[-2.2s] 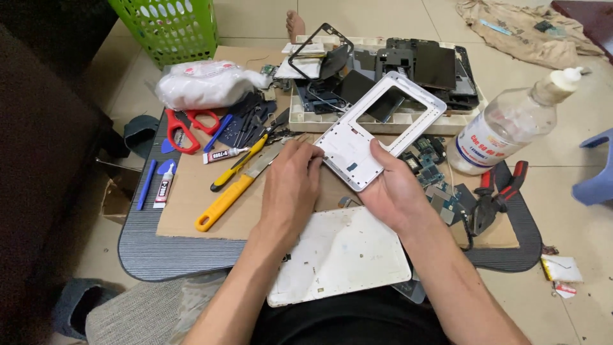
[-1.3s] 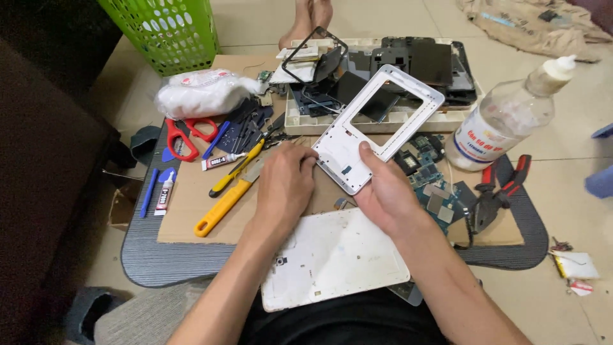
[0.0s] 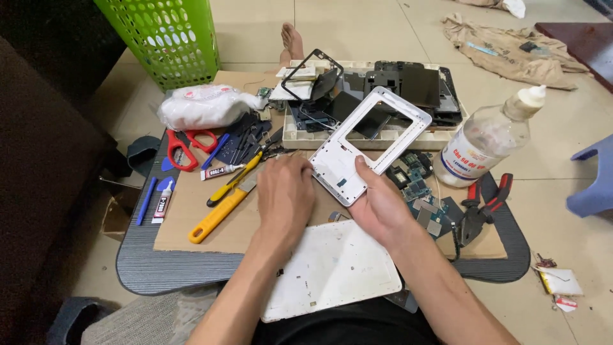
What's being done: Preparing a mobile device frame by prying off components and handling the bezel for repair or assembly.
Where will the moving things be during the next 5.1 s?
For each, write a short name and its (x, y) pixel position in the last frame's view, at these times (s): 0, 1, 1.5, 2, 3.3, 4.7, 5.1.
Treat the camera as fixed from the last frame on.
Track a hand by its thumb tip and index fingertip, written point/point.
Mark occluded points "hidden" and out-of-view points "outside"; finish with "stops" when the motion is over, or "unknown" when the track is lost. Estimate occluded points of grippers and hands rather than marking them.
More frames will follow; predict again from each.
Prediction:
left hand: (307, 171)/(311, 172) (303, 173)/(307, 173) (307, 175)/(310, 176) (306, 176)/(308, 178) (312, 179)/(314, 181) (332, 195)/(335, 195) (323, 189)/(326, 188)
right hand: (358, 154)/(344, 154) (357, 160)/(344, 160) (358, 160)/(346, 159) (354, 161)/(345, 160) (356, 164)/(352, 160) (359, 163)/(357, 159) (359, 164)/(357, 159)

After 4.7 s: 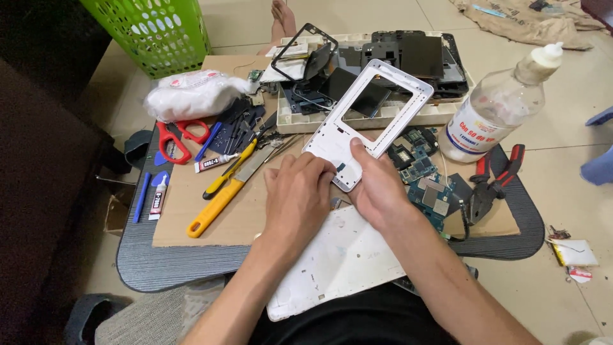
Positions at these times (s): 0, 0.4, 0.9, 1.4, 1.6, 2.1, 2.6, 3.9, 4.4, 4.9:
left hand: (329, 177)/(333, 177) (320, 171)/(323, 170) (321, 172)/(325, 172) (319, 165)/(323, 168) (311, 162)/(314, 163) (315, 164)/(319, 165) (312, 164)/(317, 164) (308, 162)/(311, 161) (313, 165)/(318, 164) (303, 156)/(314, 147)

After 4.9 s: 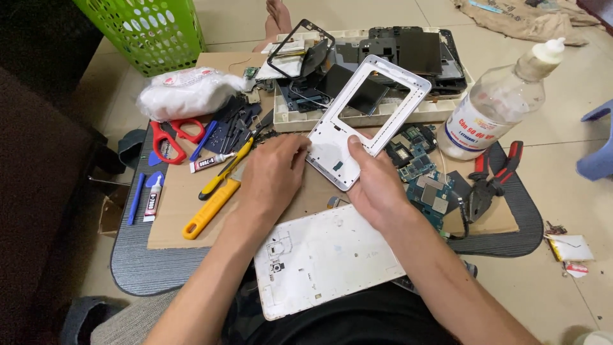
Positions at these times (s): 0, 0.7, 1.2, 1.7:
left hand: (300, 153)/(310, 144) (303, 152)/(310, 154) (308, 159)/(313, 159) (315, 165)/(318, 165)

